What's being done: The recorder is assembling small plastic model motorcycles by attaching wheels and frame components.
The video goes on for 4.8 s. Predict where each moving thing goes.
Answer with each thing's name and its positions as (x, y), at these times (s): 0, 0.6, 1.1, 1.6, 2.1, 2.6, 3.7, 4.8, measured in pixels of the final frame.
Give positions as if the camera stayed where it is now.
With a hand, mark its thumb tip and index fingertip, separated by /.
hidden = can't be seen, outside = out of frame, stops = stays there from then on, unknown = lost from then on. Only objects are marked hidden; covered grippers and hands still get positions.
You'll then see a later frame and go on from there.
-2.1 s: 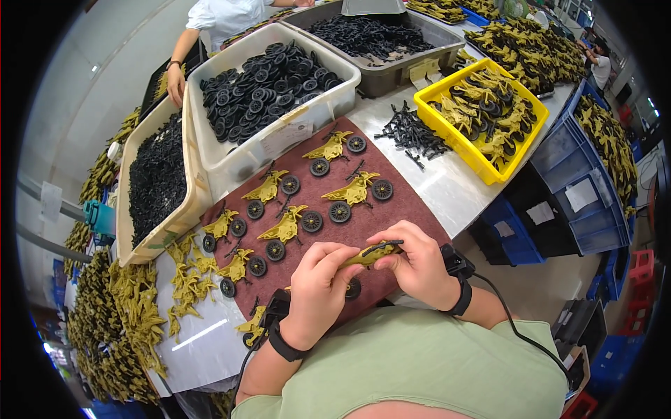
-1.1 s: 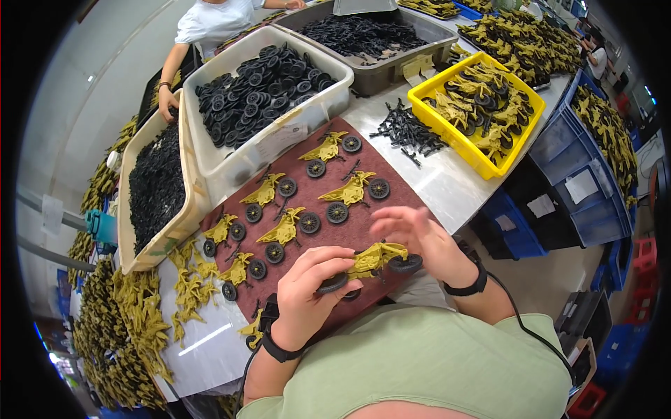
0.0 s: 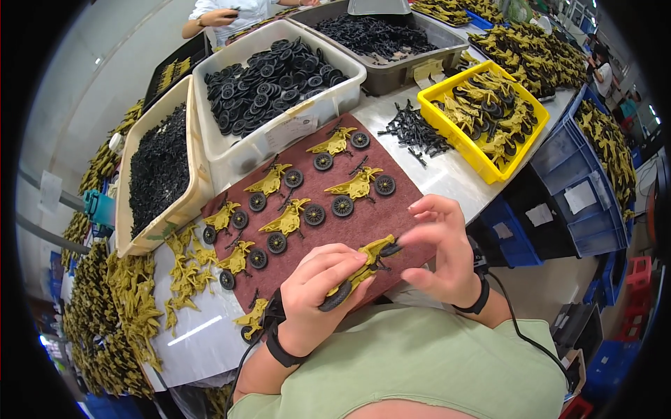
yellow model motorcycle with black wheels: (362, 269) (357, 256) (338, 268) (337, 264) (359, 237) (352, 247) (356, 260) (344, 247)
left hand: (366, 280)/(364, 257) (357, 273)/(362, 254) (343, 281)/(344, 265) (336, 280)/(342, 262) (341, 257)/(318, 213) (327, 239)/(328, 224) (339, 278)/(326, 252) (327, 263)/(319, 246)
right hand: (402, 285)/(411, 226) (371, 266)/(386, 265) (360, 285)/(357, 241) (389, 279)/(368, 210) (391, 229)/(378, 215) (381, 240)/(368, 223) (383, 279)/(382, 245) (385, 264)/(379, 241)

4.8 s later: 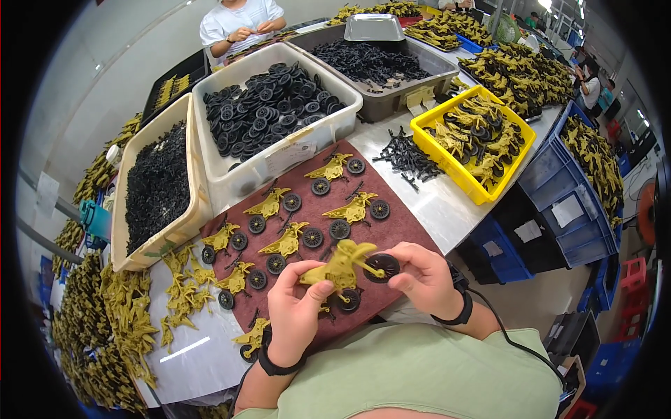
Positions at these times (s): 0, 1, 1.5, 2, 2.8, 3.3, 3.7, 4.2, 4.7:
yellow model motorcycle with black wheels: (342, 268) (348, 283) (357, 269) (392, 243) stops
left hand: (328, 283)/(320, 267) (328, 280)/(339, 275) (338, 283)/(331, 265) (191, 305)/(190, 290) (199, 302)/(184, 280) (247, 292)/(237, 272) (248, 290)/(239, 273) (250, 284)/(241, 267) (247, 295)/(238, 277)
right hand: (384, 283)/(378, 262) (385, 296)/(375, 263) (376, 279)/(373, 252) (421, 227)/(427, 206) (357, 232)/(356, 219) (345, 245)/(343, 234) (326, 253)/(325, 242) (274, 270)/(261, 263) (264, 281)/(246, 265)

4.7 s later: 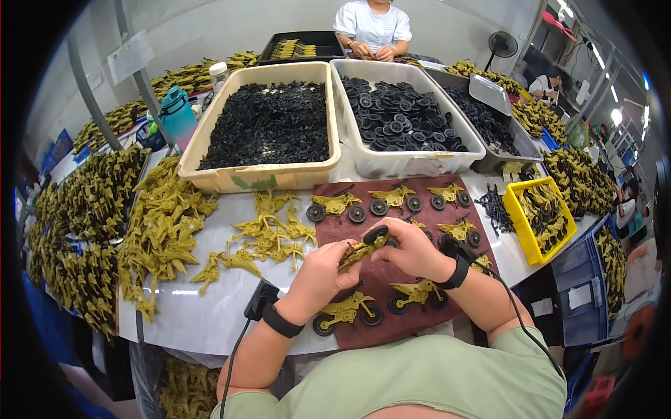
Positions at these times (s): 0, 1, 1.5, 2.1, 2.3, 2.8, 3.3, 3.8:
yellow model motorcycle with black wheels: (359, 251) (339, 249) (342, 252) (337, 258) (354, 256) (339, 266) stops
left hand: (353, 266)/(355, 245) (330, 260)/(341, 243) (318, 256)/(322, 244) (316, 243)/(316, 232) (341, 273)/(342, 261) (325, 353)/(322, 357) (296, 291)/(288, 281) (290, 272)/(278, 257)
right hand: (373, 258)/(366, 237) (360, 233)/(354, 236) (354, 255)/(352, 242) (355, 252)/(364, 238) (369, 249)/(369, 237) (472, 225)/(469, 217) unknown

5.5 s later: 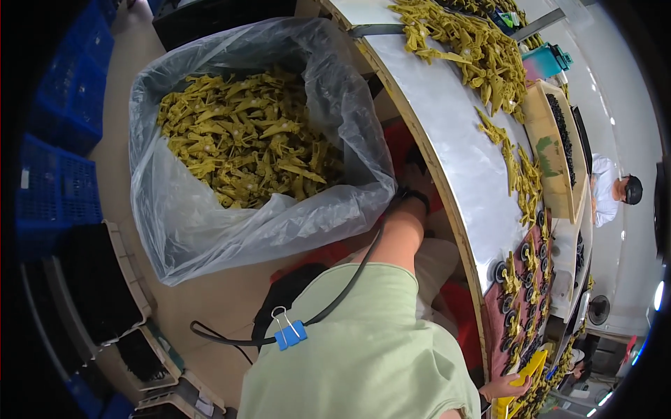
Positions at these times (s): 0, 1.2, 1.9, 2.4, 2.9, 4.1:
left hand: (436, 190)/(438, 175) (499, 171)/(496, 154) (447, 203)/(439, 186) (436, 208)/(427, 192) (426, 231)/(422, 225) (489, 162)/(493, 155)
right hand: (520, 377)/(531, 378) (518, 386)/(524, 388) (532, 373)/(540, 371) (528, 377)/(538, 375) (543, 377)/(547, 375) (535, 382)/(542, 372)

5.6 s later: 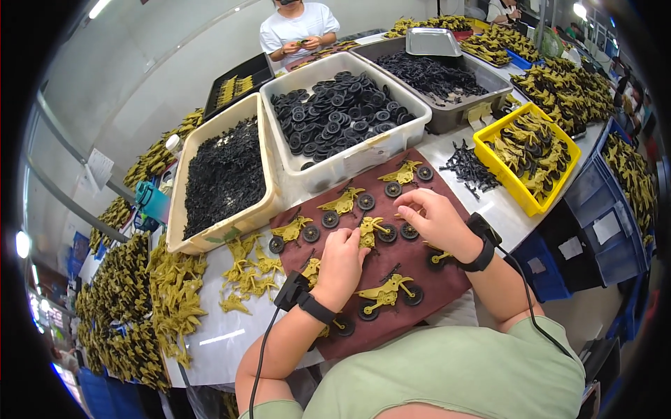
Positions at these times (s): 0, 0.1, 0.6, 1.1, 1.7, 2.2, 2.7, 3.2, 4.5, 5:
yellow model motorcycle with black wheels: (369, 231) (370, 233) (368, 236) (367, 237) (366, 239) (373, 239) (374, 238) (377, 246) (383, 281) (387, 273)
left hand: (365, 252)/(359, 230) (364, 253)/(358, 233) (364, 258)/(357, 239) (367, 258)/(355, 237) (367, 260)/(353, 252) (367, 258)/(361, 237) (365, 253)/(361, 233) (369, 265)/(367, 250) (375, 294)/(369, 273) (376, 296)/(374, 272)
right hand: (401, 210)/(399, 206) (408, 218)/(405, 213) (421, 224)/(418, 218) (418, 226)/(416, 222) (416, 229)/(413, 224) (418, 231)/(415, 227) (392, 255)/(396, 253) (386, 261)/(395, 225) (393, 313)/(401, 272) (390, 296)/(400, 294)

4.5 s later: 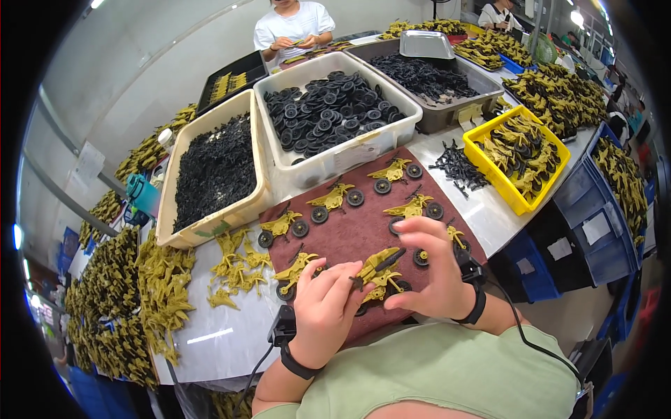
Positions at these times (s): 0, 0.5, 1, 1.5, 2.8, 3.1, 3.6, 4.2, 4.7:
yellow model motorcycle with black wheels: (372, 270) (378, 262) (379, 261) (383, 276) (357, 234) (356, 237) (350, 237) stops
yellow plastic frame piece: (221, 300) (221, 300) (221, 300) (221, 300) (221, 300) (225, 298) (211, 314) (378, 242) (422, 259)
left hand: (364, 286)/(359, 264) (366, 288)/(363, 262) (367, 288)/(368, 266) (375, 295)/(361, 284) (264, 265)/(267, 254) (217, 304)/(221, 291) (214, 324)/(203, 312) (363, 243)/(341, 204) (410, 272)/(431, 222)
right hand: (383, 305)/(391, 262) (379, 288)/(389, 285) (378, 285)/(395, 283) (385, 295)/(382, 263) (365, 228)/(376, 211) (370, 234)/(378, 223) (366, 242)/(363, 235) (367, 259)/(369, 246) (411, 271)/(397, 268)

